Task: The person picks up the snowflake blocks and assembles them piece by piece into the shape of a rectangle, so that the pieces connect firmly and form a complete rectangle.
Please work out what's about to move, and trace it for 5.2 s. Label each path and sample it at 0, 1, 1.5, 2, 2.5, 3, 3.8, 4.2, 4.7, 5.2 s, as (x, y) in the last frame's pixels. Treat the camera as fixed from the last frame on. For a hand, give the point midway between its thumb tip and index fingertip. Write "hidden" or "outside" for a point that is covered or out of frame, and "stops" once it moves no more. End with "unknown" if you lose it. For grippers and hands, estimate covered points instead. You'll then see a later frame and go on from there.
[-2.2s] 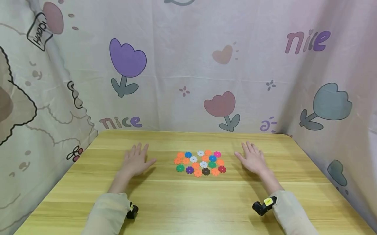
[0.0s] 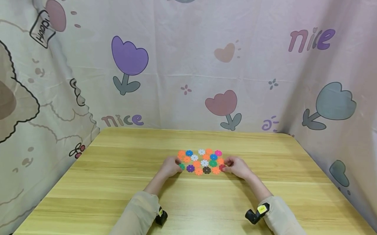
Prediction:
green snowflake block: (182, 167) (182, 166) (183, 165) (186, 167) (190, 168) stops
red snowflake block: (222, 168) (223, 169) (215, 169) (201, 167) (197, 167) stops
left hand: (178, 169) (178, 165) (178, 165) (182, 166) (185, 168) stops
right hand: (221, 168) (221, 169) (211, 169) (199, 169) (194, 168) stops

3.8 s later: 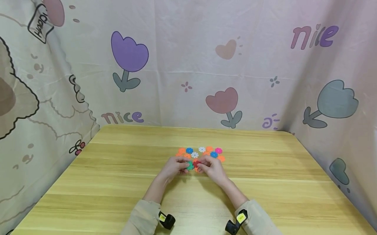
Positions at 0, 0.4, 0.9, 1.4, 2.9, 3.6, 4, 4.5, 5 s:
right hand: (193, 166) (194, 167) (193, 168) (194, 166) (194, 165) (204, 162) (213, 166) (212, 173) (211, 173)

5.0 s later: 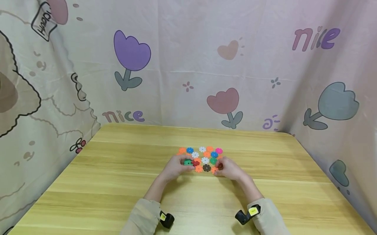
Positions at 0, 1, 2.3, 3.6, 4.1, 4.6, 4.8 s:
orange snowflake block: (215, 170) (204, 165) (200, 165) (199, 163) (197, 165) stops
right hand: (212, 173) (200, 165) (195, 166) stops

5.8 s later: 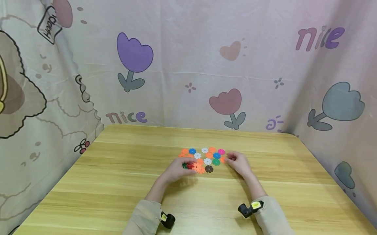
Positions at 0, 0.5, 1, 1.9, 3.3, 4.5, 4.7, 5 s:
orange snowflake block: (224, 159) (225, 159) (222, 160) (205, 166) (202, 167) stops
right hand: (223, 158) (222, 161) (217, 163) (203, 171) (201, 172) (200, 172) (200, 174) (205, 169)

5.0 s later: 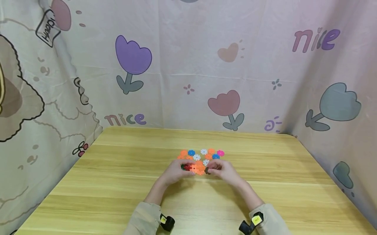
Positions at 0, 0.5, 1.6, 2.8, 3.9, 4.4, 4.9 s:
green snowflake block: (215, 163) (215, 163) (218, 168) (209, 167) (207, 168) stops
right hand: (204, 170) (215, 163) (216, 169) (205, 169) (202, 169) stops

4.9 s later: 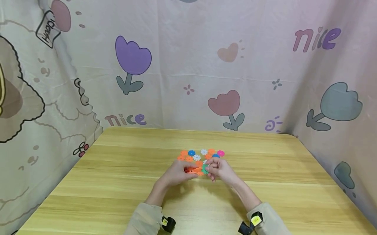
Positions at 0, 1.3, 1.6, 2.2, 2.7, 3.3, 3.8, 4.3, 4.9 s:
pink snowflake block: (221, 153) (221, 153) (221, 153) (221, 153) (221, 153) (223, 155) (219, 160) (211, 164) (207, 166)
right hand: (201, 170) (199, 170) (204, 165) (220, 155) (218, 153) (220, 157) (214, 164) (207, 168) (202, 170)

